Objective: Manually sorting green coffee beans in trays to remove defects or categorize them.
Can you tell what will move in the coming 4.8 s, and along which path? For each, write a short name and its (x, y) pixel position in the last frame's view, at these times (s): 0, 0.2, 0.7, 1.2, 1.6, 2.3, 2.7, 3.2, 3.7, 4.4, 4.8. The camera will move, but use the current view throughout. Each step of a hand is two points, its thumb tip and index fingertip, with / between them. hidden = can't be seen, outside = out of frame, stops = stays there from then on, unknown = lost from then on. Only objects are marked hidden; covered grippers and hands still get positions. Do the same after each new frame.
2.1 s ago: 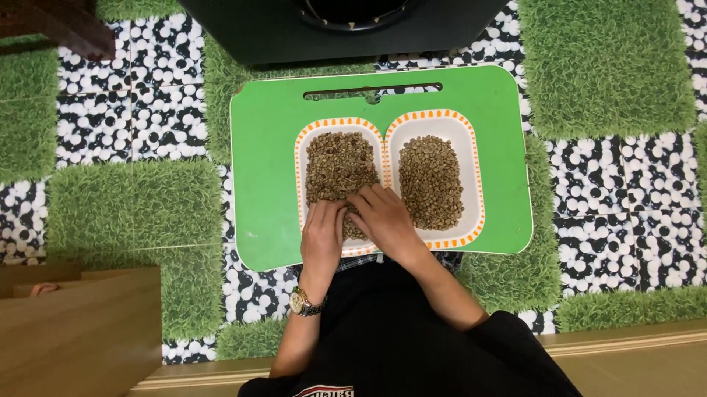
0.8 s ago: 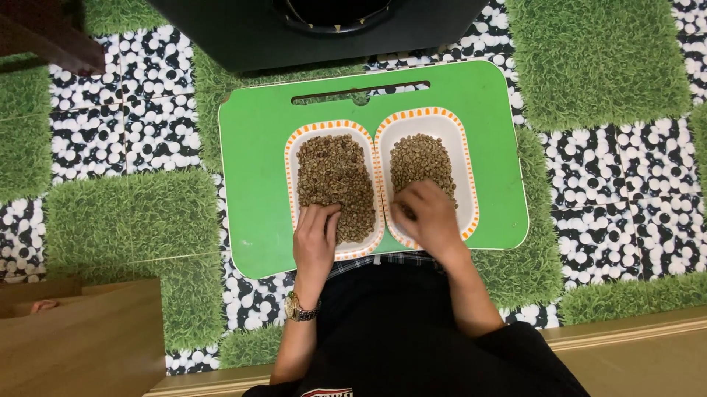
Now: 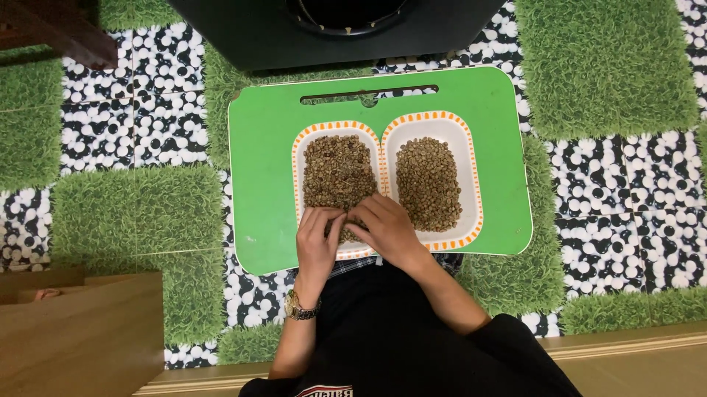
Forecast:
left hand: (344, 215)/(344, 216) (344, 216)/(344, 218) (364, 216)/(365, 216) (428, 217)/(432, 211) (368, 214)/(351, 204) (346, 218)/(347, 221) (350, 223)/(354, 222) (376, 221)/(382, 222) (404, 215)/(416, 214) (350, 205)/(337, 198) (334, 206)/(336, 205)
right hand: (347, 222)/(350, 214) (348, 218)/(350, 213) (379, 216)/(380, 214) (436, 210)/(439, 209) (426, 210)/(428, 211) (375, 222)/(377, 222) (355, 221)/(354, 220) (387, 221)/(385, 219) (423, 210)/(425, 208) (419, 209)/(422, 210) (409, 209)/(411, 211)

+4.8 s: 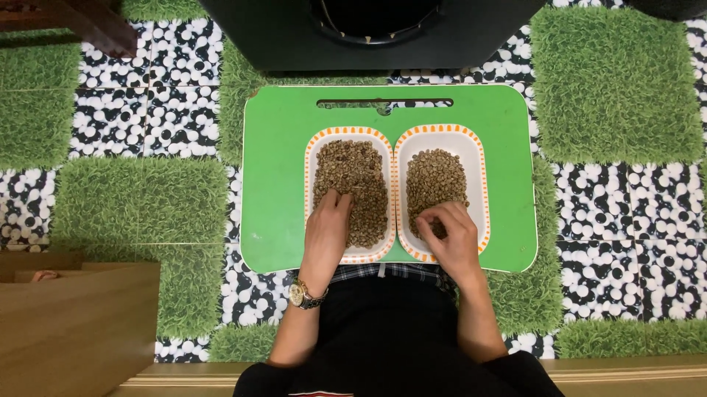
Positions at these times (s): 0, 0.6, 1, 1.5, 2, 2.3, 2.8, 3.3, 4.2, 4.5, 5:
left hand: (347, 204)/(348, 204) (370, 214)/(373, 212) (376, 219)/(381, 217) (365, 221)/(368, 222) (364, 218)/(363, 205) (362, 218)/(364, 205) (358, 221)/(362, 217) (378, 225)/(381, 223) (356, 219)/(345, 212) (352, 217)/(349, 215) (350, 216)/(352, 217)
right hand: (419, 215)/(421, 217) (397, 218)/(400, 217) (380, 219)/(380, 215) (384, 220)/(383, 217) (451, 155)/(459, 137) (433, 35)/outside (356, 127)/(358, 115) (388, 228)/(385, 222) (431, 214)/(432, 214) (429, 216)/(433, 216) (420, 218)/(423, 220)

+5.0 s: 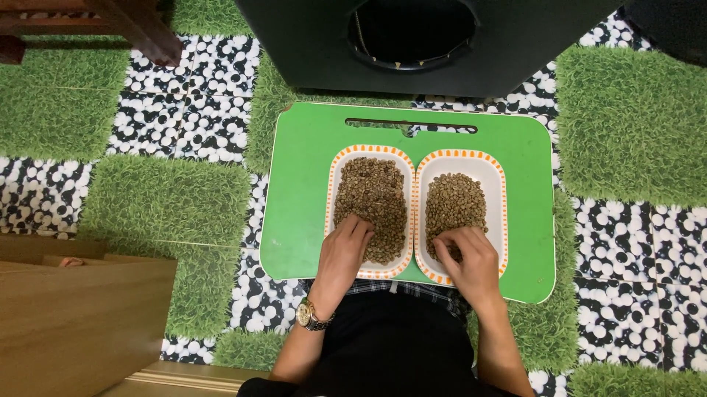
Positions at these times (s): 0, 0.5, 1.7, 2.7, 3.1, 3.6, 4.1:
left hand: (371, 229)/(372, 230) (381, 233)/(378, 235) (418, 248)/(421, 246) (400, 236)/(384, 232) (380, 232)/(369, 231) (377, 231)/(371, 234) (393, 254)/(385, 254)
right hand: (438, 237)/(440, 240) (427, 239)/(428, 240) (428, 246)/(430, 244) (458, 238)/(462, 239) (433, 241)/(434, 241) (428, 243)/(429, 241) (418, 253)/(419, 252)

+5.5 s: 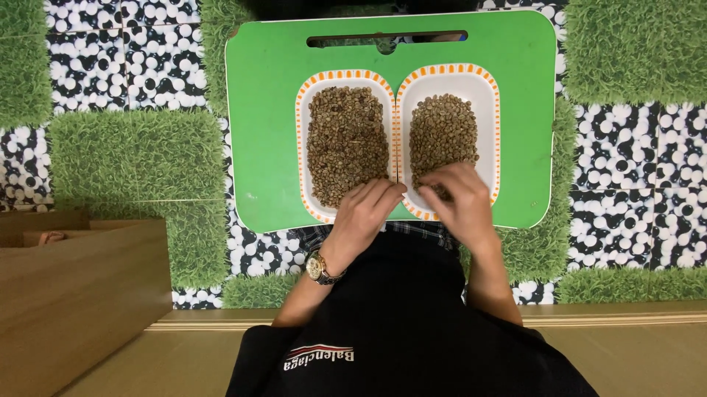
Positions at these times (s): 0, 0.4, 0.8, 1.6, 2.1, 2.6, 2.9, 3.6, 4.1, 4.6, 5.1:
green lap table: (392, 122) (392, 122) (392, 122) (373, 49) (364, 56) (392, 78) (389, 100) (388, 93) stops
orange-rimmed tray of darker beans: (347, 146) (347, 146) (347, 146) (330, 71) (321, 83) (351, 107) (348, 125) stops
orange-rimmed tray of lighter beans: (449, 142) (449, 142) (449, 142) (429, 72) (421, 80) (450, 95) (446, 126) (448, 113) stops
left hand: (401, 191)/(406, 187) (402, 194)/(407, 185) (247, 138)/(215, 131) (242, 107)/(227, 102) (230, 99)/(216, 104) (255, 117)/(241, 121) (274, 100)/(249, 90) (351, 134)/(353, 127) (357, 132)/(351, 133) (358, 131)/(351, 134) (355, 126)/(352, 132)
right hand: (425, 181)/(427, 177) (402, 195)/(410, 194) (521, 137)/(535, 123) (517, 95)/(529, 97) (507, 97)/(518, 101) (528, 99)/(539, 102) (527, 107)/(537, 110) (513, 84)/(526, 76) (366, 134)/(365, 112) (364, 133)/(369, 129) (365, 131)/(371, 131)

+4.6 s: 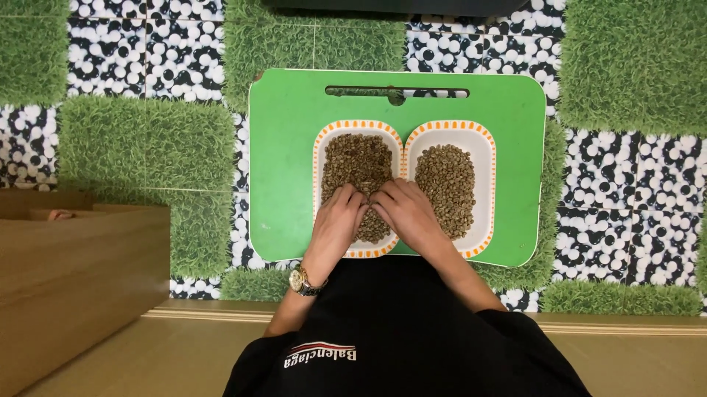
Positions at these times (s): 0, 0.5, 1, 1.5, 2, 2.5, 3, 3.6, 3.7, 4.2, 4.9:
left hand: (368, 204)/(362, 205) (366, 203)/(363, 206) (368, 201)/(362, 209) (386, 209)/(383, 211) (398, 220)/(389, 216) (380, 209)/(369, 196) (371, 204)/(374, 204) (373, 208)/(375, 208) (372, 209)/(376, 209) (369, 205)/(377, 204) (393, 205)/(400, 205)
right hand: (374, 204)/(378, 200) (375, 204)/(380, 203) (381, 206)/(387, 206) (423, 207)/(428, 206) (397, 219)/(398, 217) (441, 205)/(443, 204) (413, 207)/(415, 203) (376, 208)/(378, 202) (377, 207)/(378, 203) (378, 209)/(382, 205) (430, 201)/(434, 199)

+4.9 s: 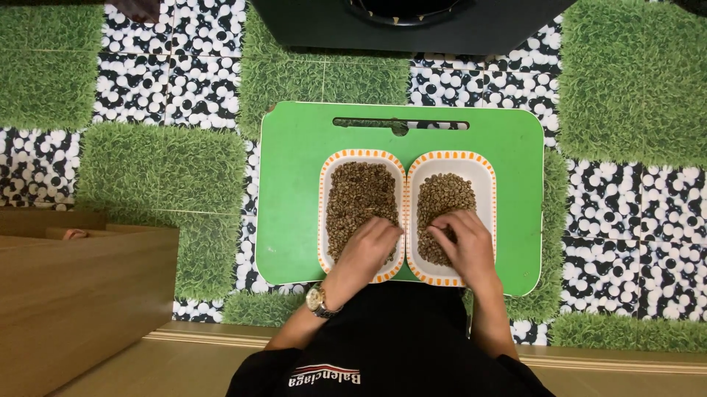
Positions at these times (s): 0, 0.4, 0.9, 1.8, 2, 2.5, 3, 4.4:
left hand: (393, 231)/(399, 231) (428, 238)/(429, 239) (381, 242)/(368, 233) (370, 231)/(368, 235) (371, 229)/(370, 234) (391, 237)/(391, 239) (389, 236)/(390, 237) (371, 230)/(360, 221)
right hand: (429, 228)/(433, 226) (443, 231)/(451, 231) (433, 231)/(440, 229) (405, 232)/(412, 229) (403, 232)/(410, 230) (393, 237)/(395, 236) (416, 231)/(416, 229) (428, 226)/(428, 224)

